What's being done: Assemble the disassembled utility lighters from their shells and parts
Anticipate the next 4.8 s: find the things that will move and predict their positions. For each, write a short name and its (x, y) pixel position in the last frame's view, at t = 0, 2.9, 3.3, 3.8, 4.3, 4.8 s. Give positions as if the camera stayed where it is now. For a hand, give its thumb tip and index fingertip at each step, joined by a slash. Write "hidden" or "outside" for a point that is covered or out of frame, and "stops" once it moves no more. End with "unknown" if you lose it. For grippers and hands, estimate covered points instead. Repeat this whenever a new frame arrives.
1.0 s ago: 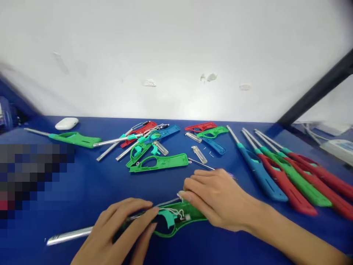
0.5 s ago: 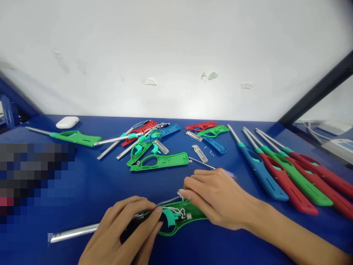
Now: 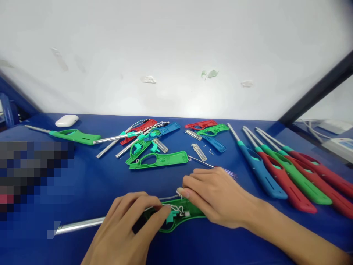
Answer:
green lighter shell half: (179, 216) (179, 227) (181, 225) (183, 222) (181, 223) (182, 219)
metal lighter barrel with wired teal trigger: (101, 221) hidden (82, 257) (93, 243) (88, 244) (95, 232)
clear fuel tank: (181, 192) (179, 194) (180, 194) (181, 197) (193, 193) (194, 197)
right hand: (180, 190)/(191, 198) (177, 191)/(191, 199) (177, 190)/(191, 200) (178, 196)/(192, 205) (183, 207)/(199, 201) (186, 227)/(197, 207)

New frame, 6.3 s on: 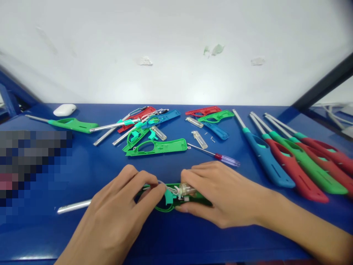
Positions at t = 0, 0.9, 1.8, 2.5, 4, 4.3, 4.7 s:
green lighter shell half: (175, 199) (177, 198) (180, 194) (182, 192) (181, 197) (182, 198) (184, 202)
metal lighter barrel with wired teal trigger: (89, 203) (92, 200) (99, 194) (99, 189) (110, 184) stops
clear fuel tank: (188, 189) (187, 190) (193, 178) (201, 175) stops
left hand: (140, 194)/(166, 195) (138, 189)/(162, 195) (146, 181)/(172, 183) (152, 180)/(170, 182) (155, 202)/(174, 193) (154, 211)/(176, 200) (155, 207)/(175, 197)
right hand: (178, 207)/(192, 197) (176, 208)/(189, 196) (180, 203)/(200, 190) (183, 199)/(203, 189) (183, 212)/(205, 189) (183, 217)/(208, 189) (184, 204)/(210, 188)

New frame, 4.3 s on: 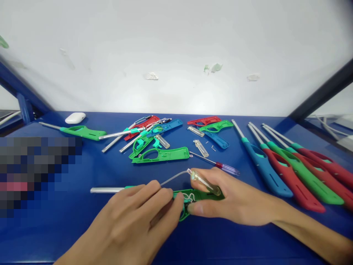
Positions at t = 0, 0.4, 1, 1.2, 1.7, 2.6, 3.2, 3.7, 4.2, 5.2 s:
green lighter shell half: (186, 203) (188, 207) (191, 208) (190, 207) (190, 209) (180, 201) (184, 199) (182, 201) stops
metal lighter barrel with wired teal trigger: (121, 190) (122, 191) (128, 185) (128, 184) (110, 207) (122, 189) (125, 188) (124, 188) (124, 188) (121, 189)
clear fuel tank: (204, 182) (205, 182) (206, 179) (205, 178) (201, 183) (198, 185) (194, 175) (188, 177) stops
left hand: (163, 214)/(181, 206) (162, 211)/(180, 203) (171, 218)/(182, 206) (172, 217)/(183, 207) (175, 212)/(181, 209) (165, 204)/(175, 199) (165, 202)/(177, 199) (164, 200)/(176, 202) (148, 199)/(177, 191) (165, 204)/(180, 199)
right hand: (187, 222)/(210, 195) (188, 209)/(212, 195) (188, 202)/(213, 191) (188, 197)/(209, 190) (190, 198)/(208, 196) (187, 203)/(201, 198) (189, 219)/(198, 198) (190, 204)/(195, 200) (190, 199)/(195, 196) (188, 196)/(194, 197)

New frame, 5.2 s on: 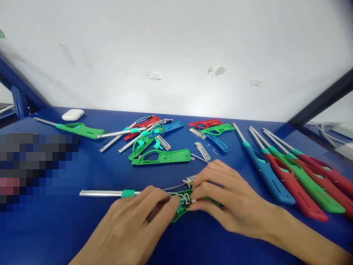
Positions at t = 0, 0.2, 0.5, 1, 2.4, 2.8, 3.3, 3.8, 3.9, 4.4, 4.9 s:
green lighter shell half: (183, 205) (183, 204) (182, 206) (181, 208) (178, 213) (179, 213) (180, 213) (180, 213) (179, 213) (182, 213) (179, 211)
metal lighter barrel with wired teal trigger: (120, 194) (120, 193) (118, 194) (115, 195) (118, 192) (118, 193) (118, 193) (117, 194) (116, 194) (113, 194) (110, 194)
left hand: (167, 212)/(182, 205) (164, 212)/(179, 205) (152, 210)/(176, 201) (151, 207)/(176, 206) (142, 202)/(174, 203) (154, 212)/(178, 208) (151, 220)/(177, 214) (169, 232)/(175, 211) (168, 231)/(176, 211) (164, 230)/(174, 220) (129, 199)/(144, 181)
right hand: (191, 202)/(196, 202) (190, 205)/(195, 205) (189, 205)/(194, 207) (187, 207)/(192, 215) (185, 215)/(192, 210) (188, 212)/(189, 211) (188, 213)/(191, 214) (189, 228)/(192, 220) (189, 226)/(191, 220) (187, 240)/(176, 196) (197, 188)/(182, 181)

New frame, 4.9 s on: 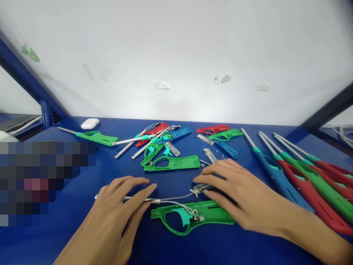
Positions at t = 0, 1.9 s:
metal lighter barrel with wired teal trigger: (128, 198) (130, 222)
left hand: (144, 204)/(157, 186) (138, 223)/(154, 226)
right hand: (208, 194)/(193, 187) (208, 192)/(203, 189)

